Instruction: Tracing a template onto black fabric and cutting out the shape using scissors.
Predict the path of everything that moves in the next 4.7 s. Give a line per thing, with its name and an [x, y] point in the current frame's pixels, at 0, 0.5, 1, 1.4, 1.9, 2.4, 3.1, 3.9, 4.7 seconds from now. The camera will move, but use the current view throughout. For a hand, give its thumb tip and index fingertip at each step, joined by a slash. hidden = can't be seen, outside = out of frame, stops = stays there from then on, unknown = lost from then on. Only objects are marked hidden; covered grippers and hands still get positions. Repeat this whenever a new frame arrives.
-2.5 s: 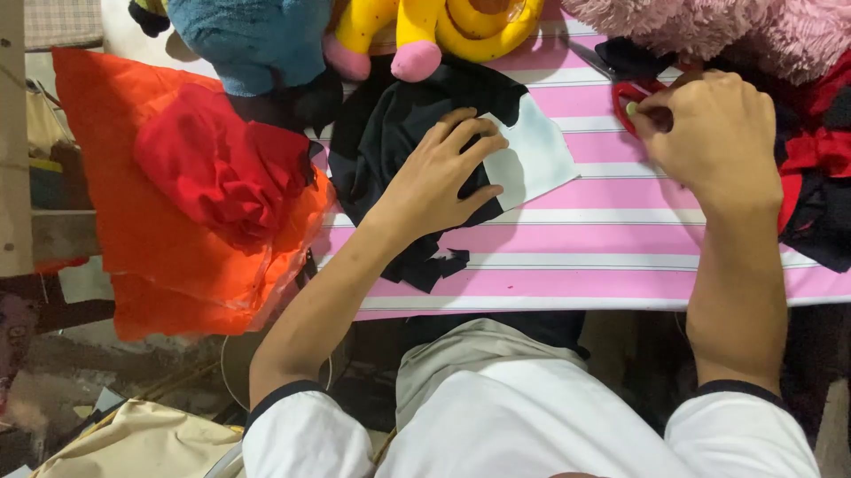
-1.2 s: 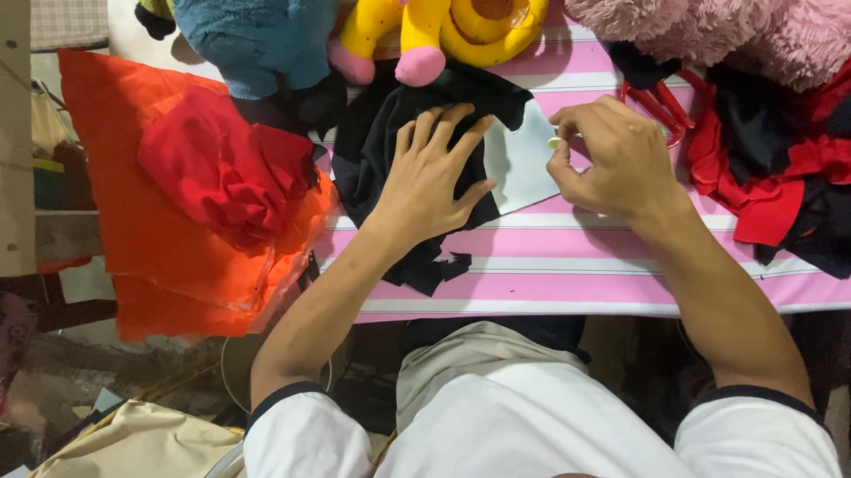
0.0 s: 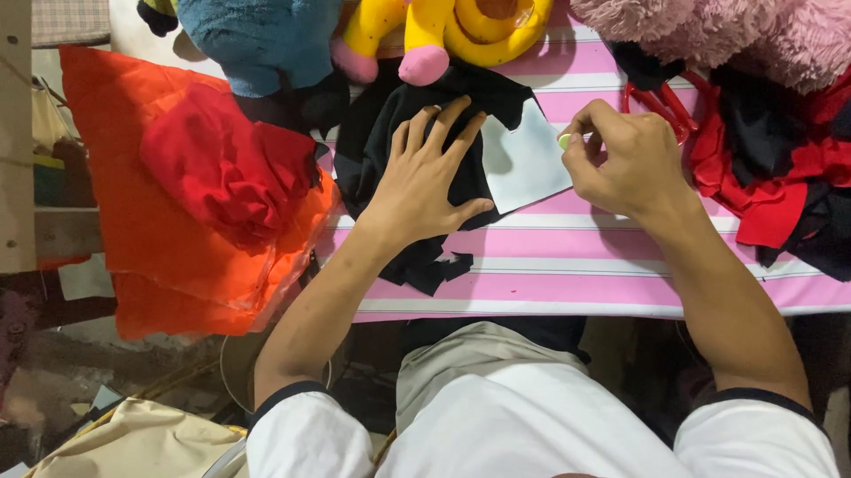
small yellow tailor's chalk: [564, 139] [564, 139] [575, 131] [582, 134] [577, 137] [569, 141] [573, 137] [574, 137] hidden
left hand: [489, 208]/[481, 117] [489, 209]/[478, 112] [489, 206]/[483, 112] [506, 202]/[513, 137] [500, 209]/[502, 124] [502, 222]/[501, 121] [501, 223]/[502, 120] [501, 222]/[502, 121] [497, 203]/[494, 119]
right hand: [575, 139]/[577, 137] [572, 136]/[575, 134] [589, 124]/[585, 126] [594, 116]/[588, 138] [583, 122]/[582, 137] [577, 130]/[576, 142] [583, 124]/[580, 139] [586, 125]/[583, 145] [545, 129]/[556, 137]

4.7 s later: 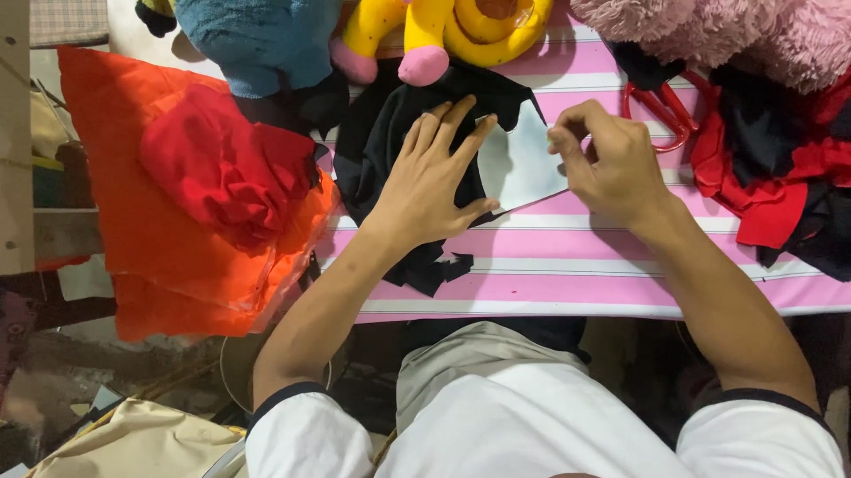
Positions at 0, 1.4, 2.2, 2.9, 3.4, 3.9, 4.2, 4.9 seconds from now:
left hand: [497, 203]/[494, 119] [510, 215]/[523, 135] [511, 216]/[517, 128] [516, 210]/[521, 126] [520, 197]/[517, 130] [519, 193]/[506, 127] [517, 196]/[503, 134] [518, 212]/[529, 152]
right hand: [546, 130]/[557, 137] [578, 122]/[562, 119] [542, 161]/[543, 150] [557, 159]/[547, 124] [559, 148]/[547, 124] [560, 148]/[551, 121] [556, 158]/[552, 122] [561, 177]/[571, 152]

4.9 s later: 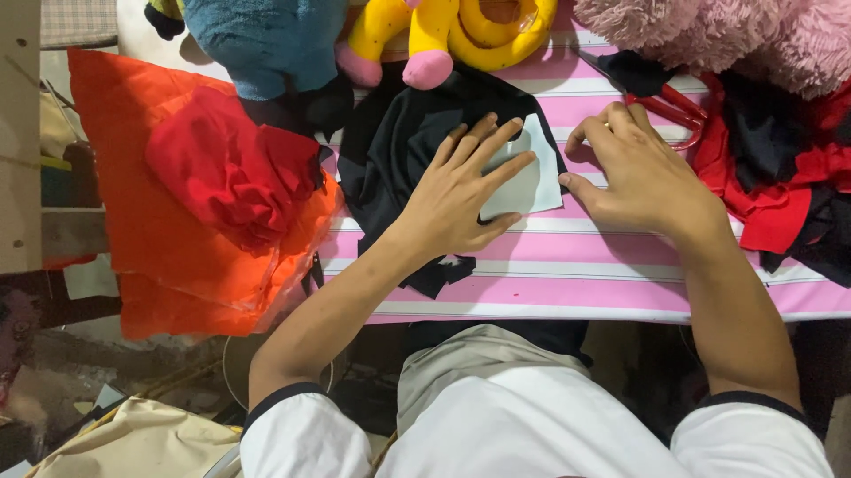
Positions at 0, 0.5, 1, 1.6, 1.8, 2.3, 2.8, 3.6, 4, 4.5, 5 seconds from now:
left hand: [522, 215]/[533, 155] [522, 203]/[521, 140] [524, 200]/[523, 137] [497, 204]/[521, 137] [496, 205]/[520, 139] [505, 205]/[527, 139] [509, 202]/[526, 140] [513, 220]/[518, 132] [517, 223]/[518, 133] stops
right hand: [564, 181]/[574, 156] [565, 181]/[576, 158] [565, 181]/[577, 157] [568, 184]/[576, 156] [567, 183]/[578, 156] [576, 173]/[577, 156] [577, 179]/[581, 162] [543, 181]/[584, 161] stops

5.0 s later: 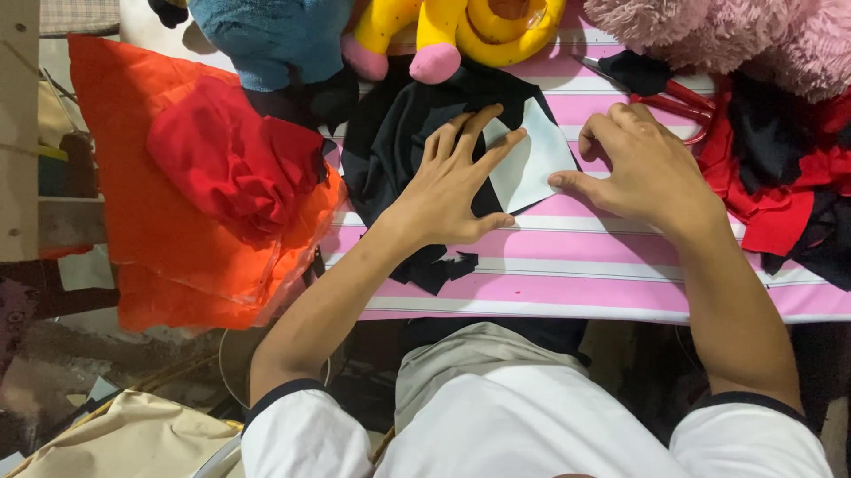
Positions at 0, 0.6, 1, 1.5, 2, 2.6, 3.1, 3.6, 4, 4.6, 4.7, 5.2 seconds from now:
small yellow tailor's chalk: hidden hidden [587, 118] [569, 120] [553, 122] [541, 109] hidden hidden hidden [514, 84] [512, 93] [508, 98]
left hand: [522, 223]/[522, 132] [520, 196]/[541, 167] [523, 200]/[539, 168] [519, 200]/[543, 166] [518, 202]/[542, 164] [520, 202]/[542, 163] [519, 202]/[542, 161] [517, 202]/[544, 155] [515, 204]/[535, 162] [512, 200]/[539, 159] stops
right hand: [551, 180]/[590, 158] [553, 179]/[591, 159] [590, 124]/[578, 113] [563, 112]/[547, 105] [558, 117]/[556, 119] [546, 106]/[547, 110] [529, 96]/[534, 97] [537, 94]/[535, 102] [537, 103]/[509, 102] [538, 72]/[513, 77] [538, 86]/[512, 88] [536, 89]/[509, 92]

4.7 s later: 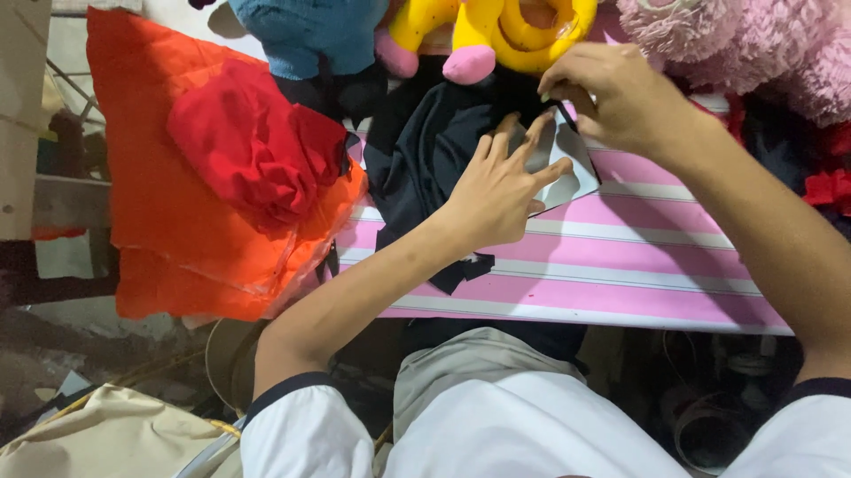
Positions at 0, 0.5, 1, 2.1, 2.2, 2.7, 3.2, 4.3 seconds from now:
small yellow tailor's chalk: [545, 97] [540, 102] hidden hidden hidden [547, 111] [551, 115] hidden
left hand: [535, 202]/[568, 161] [534, 204]/[568, 162] [533, 203]/[567, 162] [538, 205]/[565, 163] [539, 205]/[565, 163] [537, 204]/[571, 161] [519, 194]/[565, 166] [530, 190]/[560, 167]
right hand: [571, 92]/[546, 92] [568, 95]/[542, 95] [567, 108]/[543, 103] [570, 125]/[544, 116] [570, 115]/[544, 106] [573, 106]/[548, 105] [565, 113]/[553, 103] [535, 121]/[525, 124]

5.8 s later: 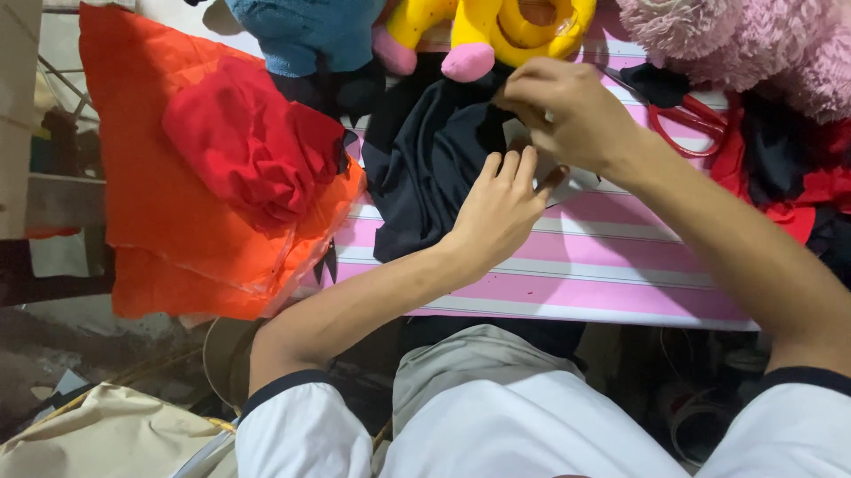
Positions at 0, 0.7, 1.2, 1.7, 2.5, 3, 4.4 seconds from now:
small yellow tailor's chalk: hidden [535, 129] [518, 126] [509, 117] [516, 119] [515, 116] [505, 121]
left hand: [525, 193]/[560, 167] [534, 176]/[526, 147] [512, 135]/[521, 115] [498, 117]/[507, 106] [510, 113]/[517, 109] [510, 114]/[516, 108] [508, 123]/[508, 119]
right hand: [513, 103]/[496, 104] [543, 121]/[537, 115] [528, 135]/[523, 120] [524, 154]/[519, 130] [526, 156]/[519, 127] [527, 157]/[521, 128] [521, 157]/[522, 136]

